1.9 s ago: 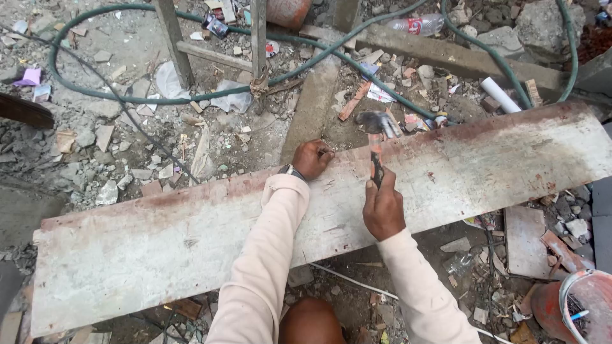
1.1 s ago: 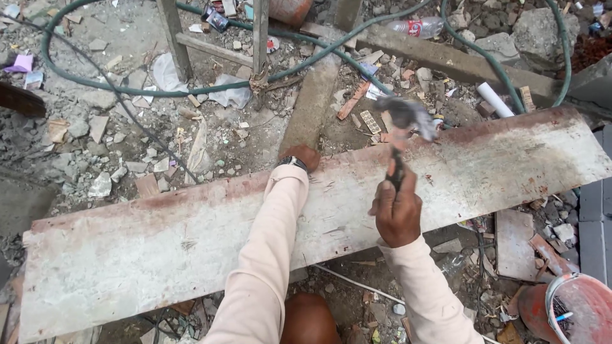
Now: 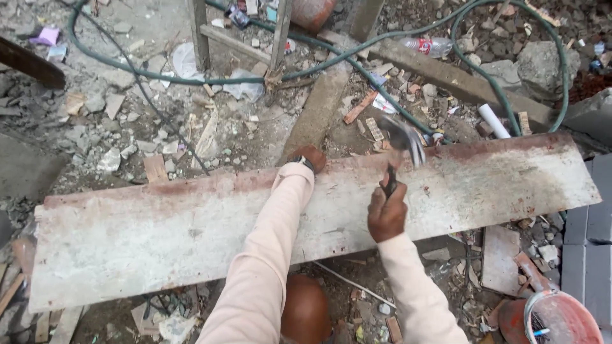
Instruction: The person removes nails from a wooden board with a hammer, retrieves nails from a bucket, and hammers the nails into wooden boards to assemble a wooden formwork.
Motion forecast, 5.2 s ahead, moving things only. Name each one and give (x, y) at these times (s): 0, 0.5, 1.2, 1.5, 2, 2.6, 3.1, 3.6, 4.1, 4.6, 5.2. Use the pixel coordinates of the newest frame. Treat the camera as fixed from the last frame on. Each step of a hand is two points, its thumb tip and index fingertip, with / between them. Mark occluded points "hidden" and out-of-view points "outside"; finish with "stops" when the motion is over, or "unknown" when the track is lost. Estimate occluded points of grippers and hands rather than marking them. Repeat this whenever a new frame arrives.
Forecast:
claw hammer with orange and black handle: (395, 161) (364, 160) (349, 162) (351, 164) (269, 174) (293, 160) (267, 136) (267, 134) (265, 131) (287, 137) (269, 169)
long wooden board formwork: (320, 212) (322, 212) (323, 196) (324, 206) (325, 204) (321, 203) (313, 208) (315, 209) (314, 207) (307, 205) (307, 205)
left hand: (320, 154)/(315, 156) (320, 152)/(313, 153) (229, 152)/(222, 164) (234, 155)/(228, 168) (240, 158)/(239, 164) (232, 155)/(227, 162) (256, 200)/(245, 194) (246, 175)/(248, 170) (254, 167)/(255, 164) stops
right hand: (378, 193)/(383, 190) (366, 195)/(372, 190) (358, 196)/(368, 194) (357, 197)/(367, 195) (285, 202)/(292, 193) (296, 193)/(305, 185) (273, 172)/(285, 157) (273, 170)/(287, 158) (273, 168)/(286, 157) (291, 177)/(300, 176) (277, 201)/(288, 194)

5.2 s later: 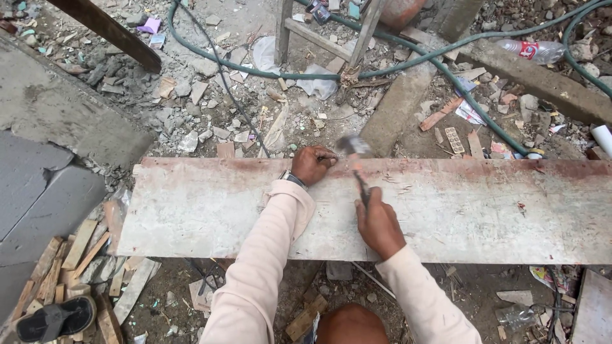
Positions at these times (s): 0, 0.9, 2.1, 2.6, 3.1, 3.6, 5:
claw hammer with orange and black handle: (357, 167) (354, 174) (395, 244) outside outside stops
long wooden board formwork: (387, 210) (378, 214) (376, 225) (432, 250) (405, 249) (409, 225) (419, 216)
left hand: (334, 162)/(335, 158) (314, 157)/(308, 163) (317, 156)/(301, 170) (311, 197)/(308, 186) (301, 230)/(305, 216) (376, 237)/(354, 219) unknown
right hand: (358, 200)/(370, 195) (362, 203)/(369, 193) (431, 277)/(435, 264) outside (498, 255)/(505, 227) (544, 231)/(536, 203) outside

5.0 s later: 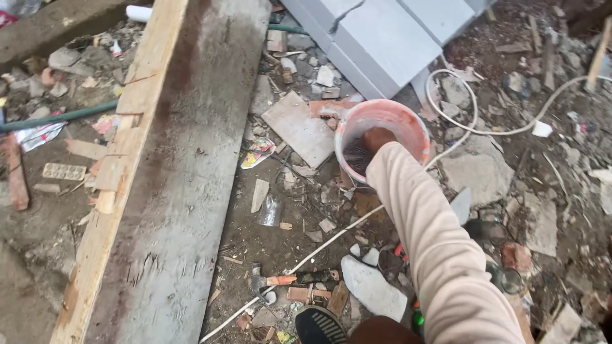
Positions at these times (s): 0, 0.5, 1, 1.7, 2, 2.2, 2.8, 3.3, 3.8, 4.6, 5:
claw hammer with orange and black handle: (284, 280) (284, 280) (284, 280) (284, 280) (284, 280) (284, 280) (264, 269) (272, 267) (186, 339) outside outside
handful of nails: hidden hidden (387, 135) outside outside outside hidden hidden hidden hidden hidden
right hand: (368, 140)/(367, 140) (372, 140)/(371, 140) (384, 132)/(383, 130) outside outside outside (228, 318)/(232, 296) (256, 300)/(256, 285) outside outside outside

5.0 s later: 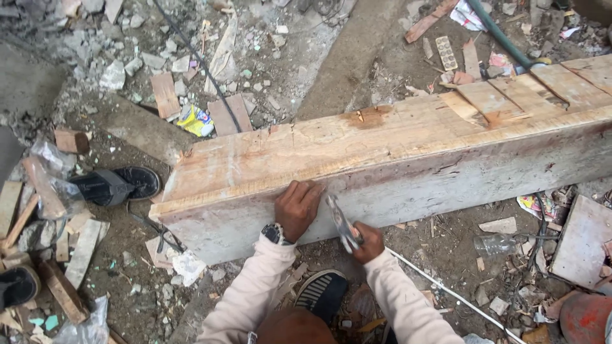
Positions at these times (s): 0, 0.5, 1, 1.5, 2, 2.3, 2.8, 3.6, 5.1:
claw hammer with orange and black handle: (349, 231) (367, 256) (366, 260) (369, 238) (348, 209) (346, 226) (427, 251) (433, 259) (355, 234)
long wooden board formwork: (411, 158) (412, 153) (410, 152) (415, 152) (414, 152) (412, 152) (427, 158) (433, 157) (395, 161)
left hand: (318, 190)/(320, 184) (311, 157)/(297, 165) (309, 152)/(296, 165) (310, 151)/(297, 164) (307, 152)/(295, 166) (308, 153)/(296, 168) (317, 150)/(302, 166) (328, 174)/(319, 175) (252, 201)/(247, 197)
right hand: (346, 235)/(350, 234) (351, 244)/(356, 238) (340, 232)/(343, 238) (345, 231)/(346, 237) (340, 226)/(347, 215) (339, 222)/(339, 217) (414, 266)/(420, 267) (380, 246)/(378, 242) (355, 245)/(357, 247)

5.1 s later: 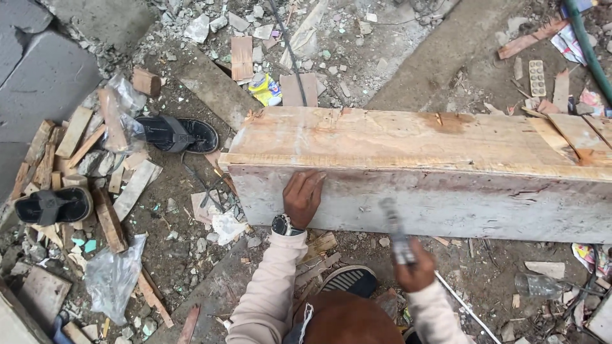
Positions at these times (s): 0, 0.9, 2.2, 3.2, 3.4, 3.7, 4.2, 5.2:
claw hammer with orange and black handle: (399, 239) (346, 222) (345, 227) (350, 216) (372, 230) (361, 231) (367, 227) (360, 195)
long wooden board formwork: (469, 177) (469, 177) (469, 177) (469, 177) (469, 177) (479, 172) (488, 175) (468, 173)
left hand: (322, 177)/(321, 172) (313, 177)/(313, 172) (312, 174)/(316, 178) (309, 179)/(313, 184) (271, 155)/(268, 161) (252, 137)/(237, 150) (254, 151)/(254, 151) (250, 148)/(252, 158)
right hand: (399, 248)/(399, 250) (350, 226)/(356, 222) (353, 235)/(358, 226) (357, 222)/(361, 217) (372, 235)/(377, 231) (370, 243)/(378, 235) (366, 240)/(378, 237) (386, 200)/(388, 196)

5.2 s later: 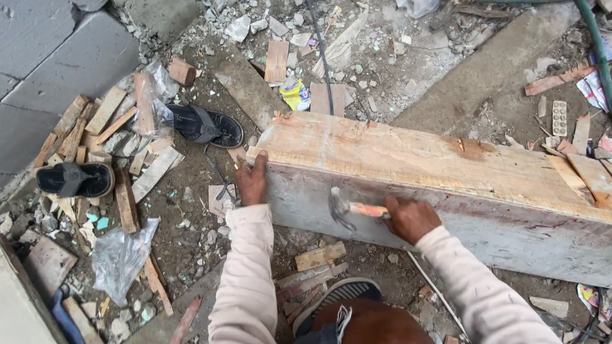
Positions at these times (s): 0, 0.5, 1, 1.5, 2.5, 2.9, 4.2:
claw hammer with orange and black handle: (363, 209) (363, 214) (365, 235) (372, 237) (375, 207) (381, 250) (402, 314)
long wooden board formwork: (469, 199) (467, 193) (460, 192) (443, 196) (451, 200) (455, 195) (507, 229)
left hand: (263, 152)/(262, 161) (260, 152)/(260, 158) (256, 150)/(250, 157) (247, 142)/(240, 145) (241, 142)/(243, 143) (241, 146)/(247, 146) (251, 159)/(255, 167)
right hand: (388, 217)/(391, 213) (383, 211)/(386, 205) (383, 216)/(388, 212) (382, 237)/(395, 209) (384, 210)/(403, 190) (382, 232)/(396, 205) (411, 325)/(424, 315)

